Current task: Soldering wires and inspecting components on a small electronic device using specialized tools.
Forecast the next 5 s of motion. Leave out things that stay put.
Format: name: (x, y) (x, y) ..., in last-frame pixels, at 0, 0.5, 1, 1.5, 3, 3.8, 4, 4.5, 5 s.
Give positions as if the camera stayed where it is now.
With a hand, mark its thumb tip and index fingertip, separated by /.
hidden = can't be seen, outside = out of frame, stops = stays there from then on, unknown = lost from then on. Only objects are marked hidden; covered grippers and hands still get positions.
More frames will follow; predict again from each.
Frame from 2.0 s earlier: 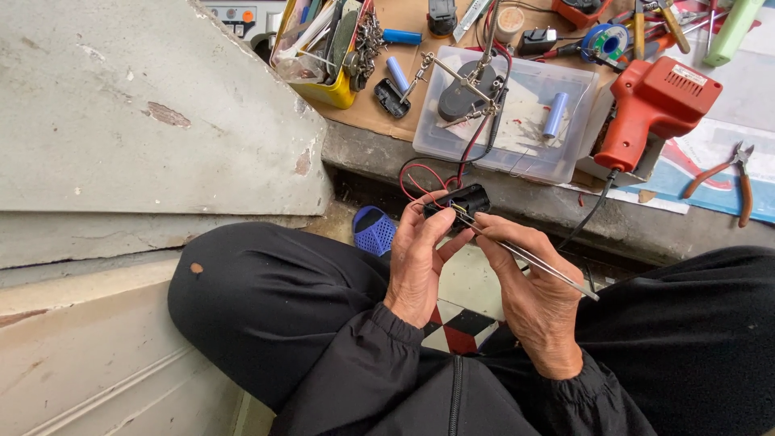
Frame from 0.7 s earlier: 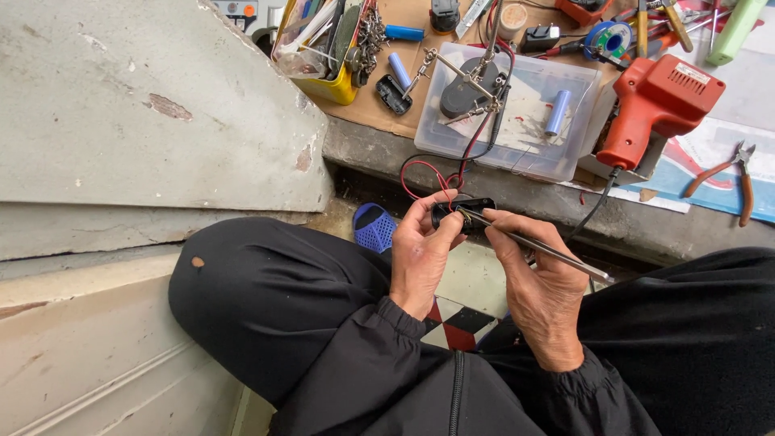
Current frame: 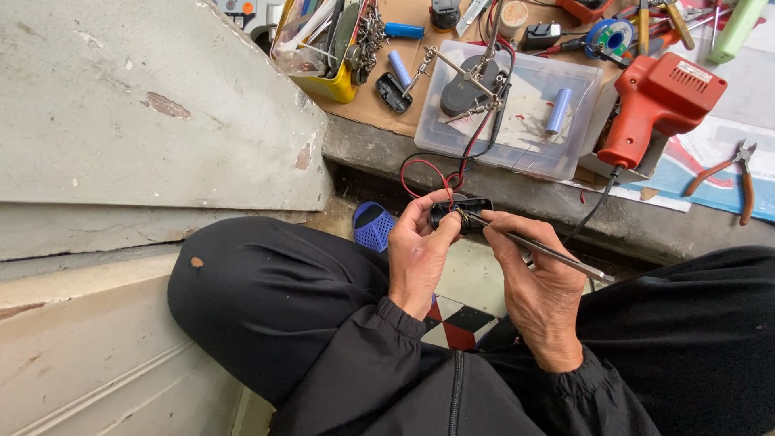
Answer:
long metal tweezers: (536, 247) (542, 243) (522, 259) (527, 255) (523, 267) (552, 240) (552, 240) (532, 259) (540, 253)
right hand: (488, 232)/(492, 224) (493, 227)/(503, 222) (482, 237)/(483, 235) (485, 237)/(490, 231) (487, 238)/(487, 234) (507, 225)/(511, 219) (509, 225)/(511, 218) (490, 235)/(496, 221) (498, 232)/(502, 222)

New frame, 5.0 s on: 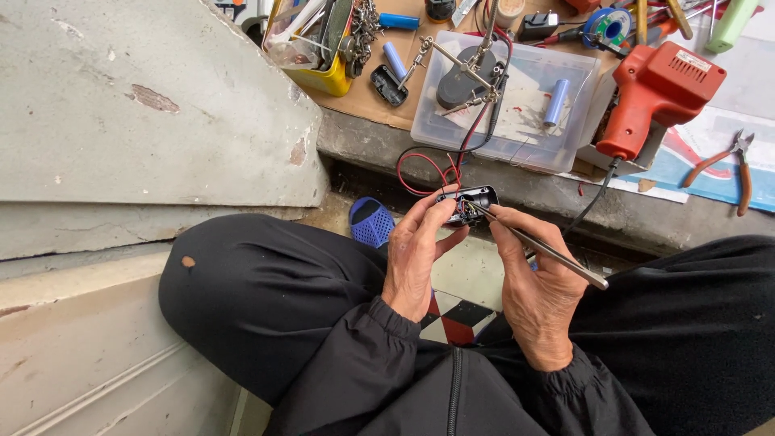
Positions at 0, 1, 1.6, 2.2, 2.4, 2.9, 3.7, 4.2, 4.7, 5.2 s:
black plastic device casing with wires: (467, 205) (427, 192) (428, 163) (437, 92) (434, 97) (428, 112) (432, 118) (437, 121) (441, 120) (443, 119)
long metal tweezers: (539, 246) (500, 220) (498, 181) (537, 90) (533, 93) (534, 98) (535, 121) (533, 126) (534, 124) (532, 134)
left hand: (450, 202)/(459, 187) (404, 202)/(416, 180) (402, 173)/(414, 155) (414, 99)/(423, 83) (412, 106)/(421, 94) (402, 119)/(413, 107) (404, 129)/(420, 107) (409, 132)/(424, 105) (415, 124)/(434, 108) (419, 128)/(435, 108)
right hand: (496, 225)/(500, 215) (450, 206)/(458, 200) (449, 172)/(457, 164) (472, 91)/(490, 76) (466, 96)/(486, 78) (469, 98)/(482, 77) (464, 120)/(478, 96) (462, 125)/(471, 111) (466, 122)/(474, 110) (465, 125)/(468, 113)

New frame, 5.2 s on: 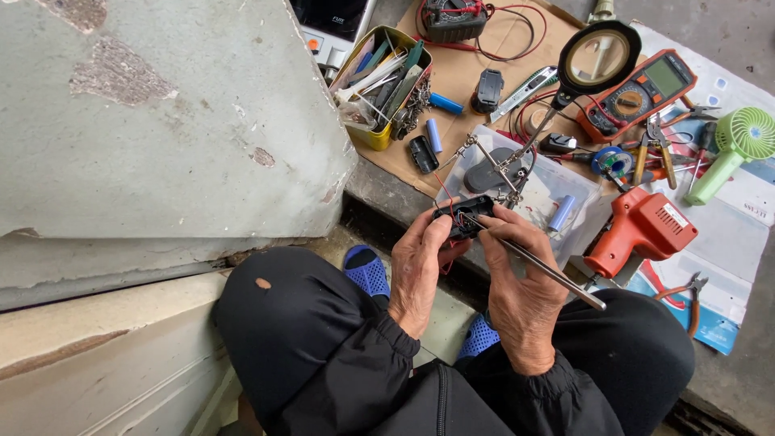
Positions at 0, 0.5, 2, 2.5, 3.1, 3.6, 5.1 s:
black plastic device casing with wires: (464, 217) (466, 223) (461, 252) (460, 255) (458, 258) (455, 257) (465, 257)
long metal tweezers: (536, 262) (582, 254) (582, 293) (576, 294) (573, 293) (570, 295) (543, 314)
left hand: (443, 220)/(457, 203) (448, 225)/(457, 206) (457, 252)/(469, 231) (456, 252)/(462, 238) (456, 254)/(459, 241) (450, 255)/(453, 240) (460, 257)/(461, 238)
right hand: (484, 235)/(489, 228) (528, 227)/(543, 223) (533, 274)/(542, 264) (528, 276)/(538, 266) (525, 275)/(533, 266) (522, 275)/(533, 268) (491, 281)/(500, 276)

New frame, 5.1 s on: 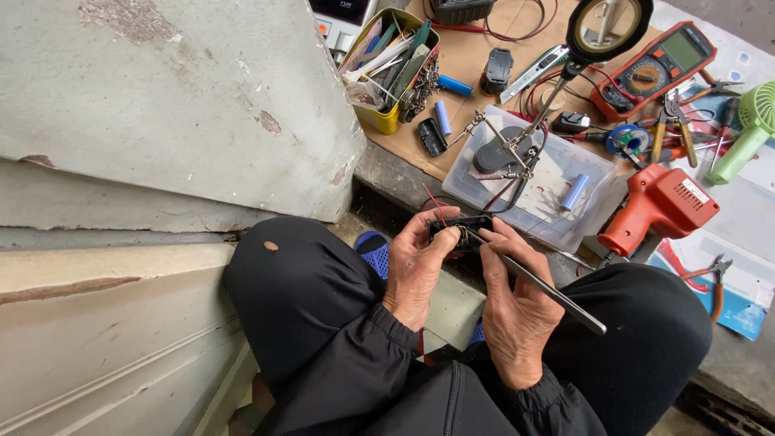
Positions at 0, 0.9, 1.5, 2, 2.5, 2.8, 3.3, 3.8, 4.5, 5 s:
black plastic device casing with wires: (461, 231) (459, 230) (459, 230) (460, 230) (459, 231) (462, 232) (462, 230) (456, 230) (489, 230) (528, 246)
long metal tweezers: (536, 281) (539, 284) (533, 279) (540, 277) (539, 278) (542, 273) (541, 274) (534, 279) (580, 278) (643, 305)
left hand: (456, 231)/(458, 213) (453, 230)/(455, 212) (453, 233)/(452, 214) (457, 233)/(455, 214) (457, 233)/(455, 217) (447, 234)/(460, 216) (461, 232)/(458, 217) (453, 232)/(453, 220) (486, 228)/(479, 218) (518, 260)/(513, 217)
right hand: (485, 250)/(493, 244) (487, 254)/(496, 249) (479, 250)/(482, 238) (486, 251)/(491, 244) (485, 250)/(494, 239) (488, 247)/(494, 237) (489, 249)/(494, 241) (481, 254)/(485, 246) (523, 247)/(526, 246) (588, 271)/(605, 264)

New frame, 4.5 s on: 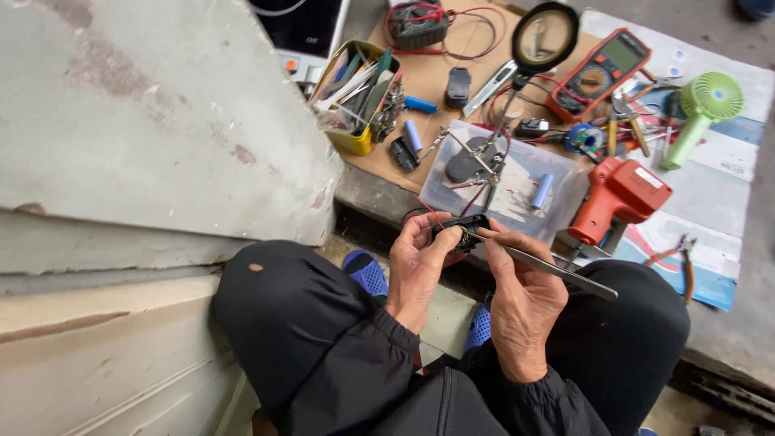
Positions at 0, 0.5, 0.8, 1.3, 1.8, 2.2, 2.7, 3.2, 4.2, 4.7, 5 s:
black plastic device casing with wires: (460, 231) (497, 241) (482, 251) (471, 239) (478, 251) (470, 247) (466, 247) (460, 253) (458, 258) stops
long metal tweezers: (545, 265) (604, 283) (573, 280) (612, 261) (544, 212) (535, 234) (518, 251) (485, 251) (488, 253) (516, 258) (500, 263)
left hand: (457, 229)/(451, 221) (488, 255)/(481, 217) (465, 258)/(469, 230) (451, 246)/(453, 240) (456, 250)/(469, 228) (450, 246)/(461, 225) (455, 249)/(461, 228) (456, 251)/(462, 232) (466, 254)/(460, 244) (462, 253)/(457, 243) (456, 252)/(451, 245)
right hand: (491, 243)/(493, 241) (551, 258)/(566, 249) (532, 266)/(533, 259) (562, 257)/(555, 252) (493, 221)/(500, 208) (490, 237)/(490, 237) (487, 254)/(489, 253) (485, 260)/(490, 276) (480, 262)/(486, 274) (495, 261)/(493, 268) (486, 266)/(492, 268)

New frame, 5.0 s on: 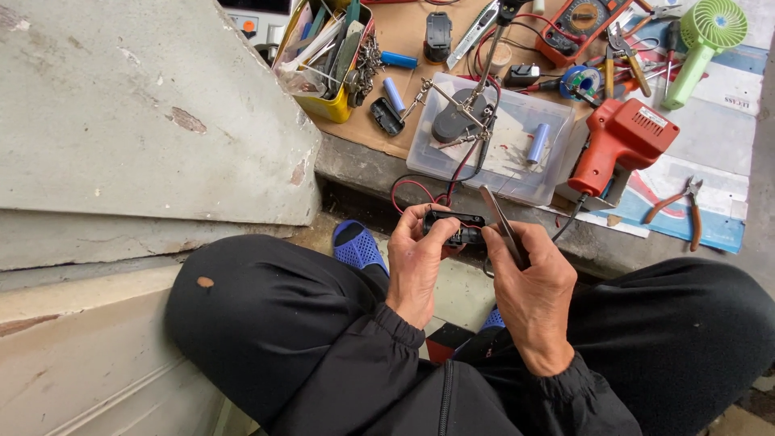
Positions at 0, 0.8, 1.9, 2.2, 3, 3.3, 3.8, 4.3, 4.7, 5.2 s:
black plastic device casing with wires: (455, 228) (447, 226) (450, 229) (445, 227) (456, 229) (453, 216) (440, 197) (453, 197) (477, 200) (481, 229)
long metal tweezers: (504, 228) (467, 221) (509, 211) (541, 221) (533, 227) (562, 199) (510, 113) (505, 134) stops
lavender cylindrical battery: (538, 142) (538, 142) (538, 142) (538, 142) (538, 142) (538, 142) (538, 142) (573, 150) (620, 162) (491, 226)
left hand: (455, 220)/(449, 214) (454, 226)/(445, 212) (450, 226)/(445, 210) (450, 223)/(446, 208) (458, 222)/(459, 211) (452, 209)/(450, 202) (440, 191)/(437, 184) (453, 191)/(449, 182) (452, 198)/(469, 176) (451, 222)/(479, 197)
right hand: (489, 233)/(496, 234) (471, 231)/(480, 223) (487, 221)/(483, 224) (513, 230)/(501, 233) (499, 233)/(492, 240) (539, 188)/(531, 184) (509, 138)/(500, 139) (539, 147)/(547, 142) (622, 146)/(635, 129) (500, 247)/(499, 218)

